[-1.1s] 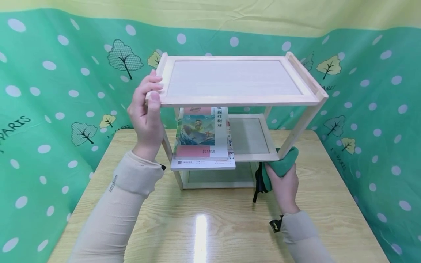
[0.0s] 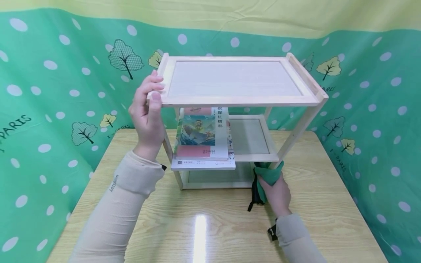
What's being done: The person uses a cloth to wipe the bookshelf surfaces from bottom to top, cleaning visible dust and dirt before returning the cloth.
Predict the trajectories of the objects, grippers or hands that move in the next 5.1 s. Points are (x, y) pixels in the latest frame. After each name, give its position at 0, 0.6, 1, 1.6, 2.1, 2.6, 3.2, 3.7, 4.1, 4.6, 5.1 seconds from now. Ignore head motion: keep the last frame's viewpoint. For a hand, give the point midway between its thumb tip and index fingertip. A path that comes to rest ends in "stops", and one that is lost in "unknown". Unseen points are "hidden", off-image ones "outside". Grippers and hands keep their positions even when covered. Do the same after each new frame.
green cloth with black trim: (265, 179) (266, 185) (272, 184) (279, 178) (288, 171) (300, 170) (301, 167) (282, 155) (262, 147) (223, 135) (198, 137)
right hand: (265, 172) (268, 182) (271, 184) (278, 176) (284, 170) (296, 166) (294, 164) (275, 160) (256, 148) (221, 136) (196, 133)

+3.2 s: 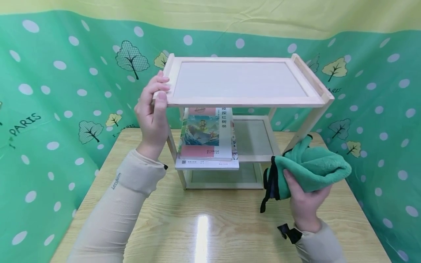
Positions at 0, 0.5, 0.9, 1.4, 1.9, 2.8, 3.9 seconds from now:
green cloth with black trim: (305, 168) (286, 156) (266, 148) (227, 136) (203, 136) (176, 135) (170, 141)
right hand: (299, 165) (279, 161) (260, 148) (225, 136) (200, 133) (168, 119) (162, 123)

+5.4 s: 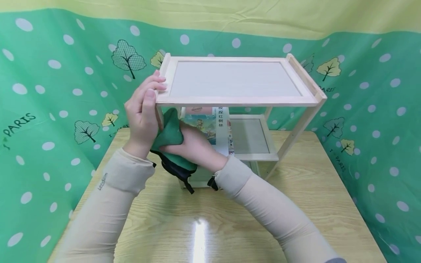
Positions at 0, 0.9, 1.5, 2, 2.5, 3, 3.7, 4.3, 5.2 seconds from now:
green cloth with black trim: (171, 141) (176, 132) (173, 133) (172, 138) (174, 138) (177, 139) (175, 145) (177, 154) (176, 164)
right hand: (159, 133) (171, 113) (171, 119) (170, 130) (170, 132) (172, 130) (168, 133) (170, 143) (172, 162)

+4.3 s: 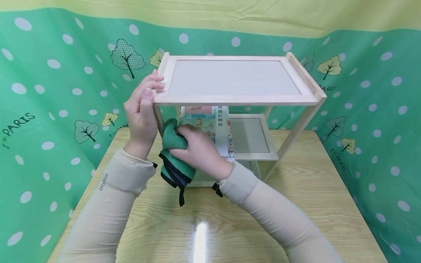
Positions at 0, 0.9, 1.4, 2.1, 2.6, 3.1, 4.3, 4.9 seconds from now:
green cloth with black trim: (176, 153) (175, 163) (174, 193) (176, 201) (176, 209) (185, 198) (182, 187) (172, 184)
right hand: (169, 143) (170, 161) (171, 194) (172, 210) (172, 215) (180, 196) (189, 164) (171, 160)

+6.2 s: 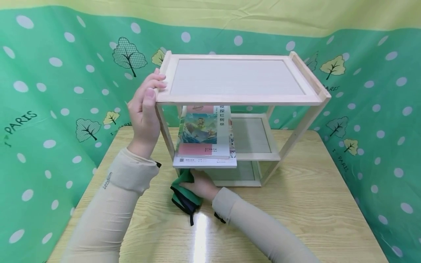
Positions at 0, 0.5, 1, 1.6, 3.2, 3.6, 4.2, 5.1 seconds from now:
green cloth with black trim: (185, 191) (188, 184) (183, 174) (180, 175) hidden hidden (182, 188) (183, 192)
right hand: (180, 177) (181, 164) (198, 158) (189, 150) unknown

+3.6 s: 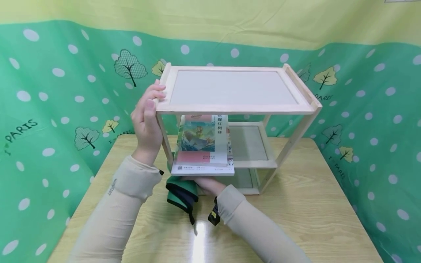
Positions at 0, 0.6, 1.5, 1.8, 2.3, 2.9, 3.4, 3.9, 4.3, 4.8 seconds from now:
green cloth with black trim: hidden (180, 195) (182, 200) (176, 201) (167, 195) (172, 202) (181, 207) (202, 211) (235, 210) (252, 217)

